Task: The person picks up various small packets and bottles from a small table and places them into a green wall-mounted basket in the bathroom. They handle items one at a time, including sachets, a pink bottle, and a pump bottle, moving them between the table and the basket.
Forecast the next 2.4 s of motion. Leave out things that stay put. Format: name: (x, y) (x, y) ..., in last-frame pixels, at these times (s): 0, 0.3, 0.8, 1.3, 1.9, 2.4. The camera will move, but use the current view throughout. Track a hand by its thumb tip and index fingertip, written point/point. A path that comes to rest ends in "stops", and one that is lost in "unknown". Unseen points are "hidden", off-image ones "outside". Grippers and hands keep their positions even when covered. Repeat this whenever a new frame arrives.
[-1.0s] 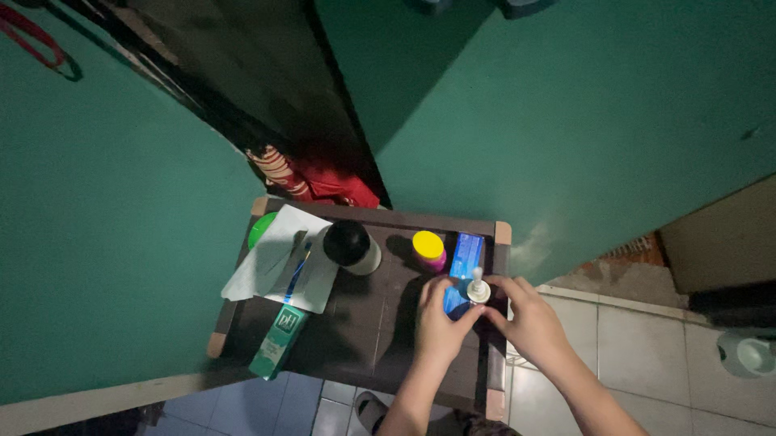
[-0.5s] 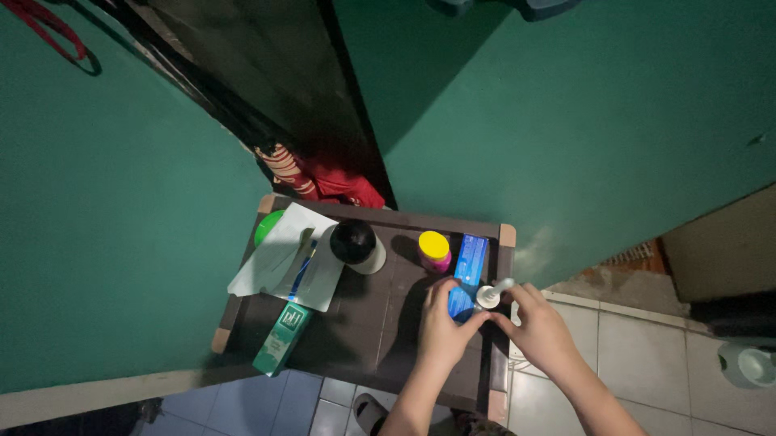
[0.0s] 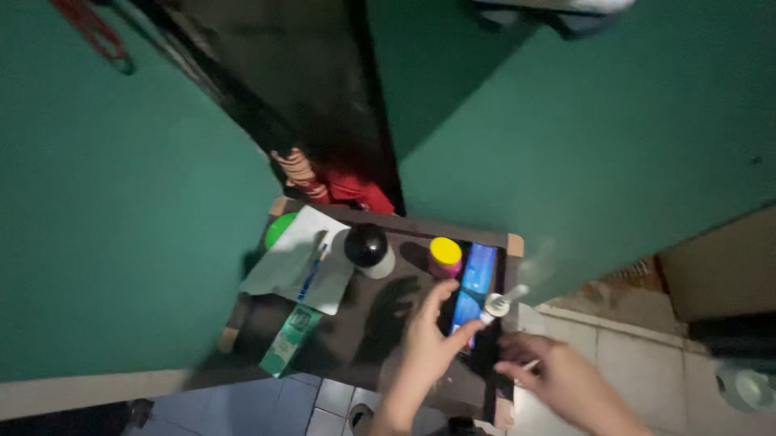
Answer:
white Dove refill pouch: (303, 260) (303, 260) (313, 279) (286, 260) (458, 328) (499, 327)
left hand: (475, 323)/(450, 285) (363, 296)/(331, 272) (277, 261)/(277, 261) (198, 216)/(210, 209) (411, 350)/(420, 331) (448, 413)/(467, 383)
right hand: (497, 369)/(498, 341) (394, 319)/(394, 302) (311, 301)/(303, 269) (336, 261)/(350, 238) (515, 310)/(523, 297) (548, 296)/(548, 305)

